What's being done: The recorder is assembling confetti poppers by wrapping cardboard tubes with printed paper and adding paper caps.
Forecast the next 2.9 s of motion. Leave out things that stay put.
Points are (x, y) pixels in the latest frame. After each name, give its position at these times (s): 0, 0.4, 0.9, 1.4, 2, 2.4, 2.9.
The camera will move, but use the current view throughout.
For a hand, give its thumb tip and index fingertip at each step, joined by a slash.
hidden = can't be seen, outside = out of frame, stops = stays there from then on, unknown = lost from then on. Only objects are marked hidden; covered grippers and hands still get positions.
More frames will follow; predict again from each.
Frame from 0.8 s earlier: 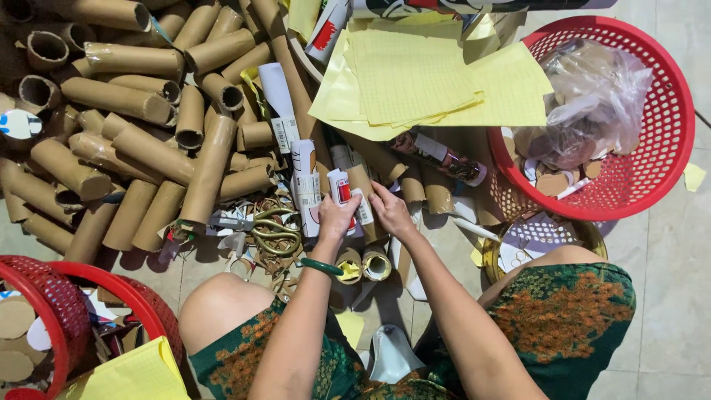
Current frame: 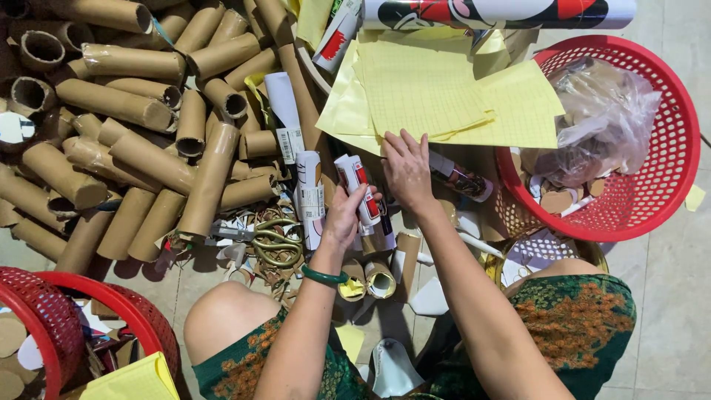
small tube with red and white printed wrapper: (358, 190) (356, 184) (357, 197) (483, 321) (523, 387) hidden hidden
yellow lined paper sheet: (420, 88) (416, 94) (405, 126) (461, 326) (500, 329) (498, 320) (481, 273)
left hand: (362, 186)/(362, 179) (354, 178)/(359, 171) (351, 185)/(369, 179) (473, 338)/(486, 294) (495, 390)/(498, 360) (475, 360)/(476, 350) (464, 333)/(449, 309)
right hand: (384, 163)/(384, 143) (401, 153)/(399, 141) (437, 205)/(442, 200) outside outside (506, 381)/(514, 372) (488, 342)/(511, 301)

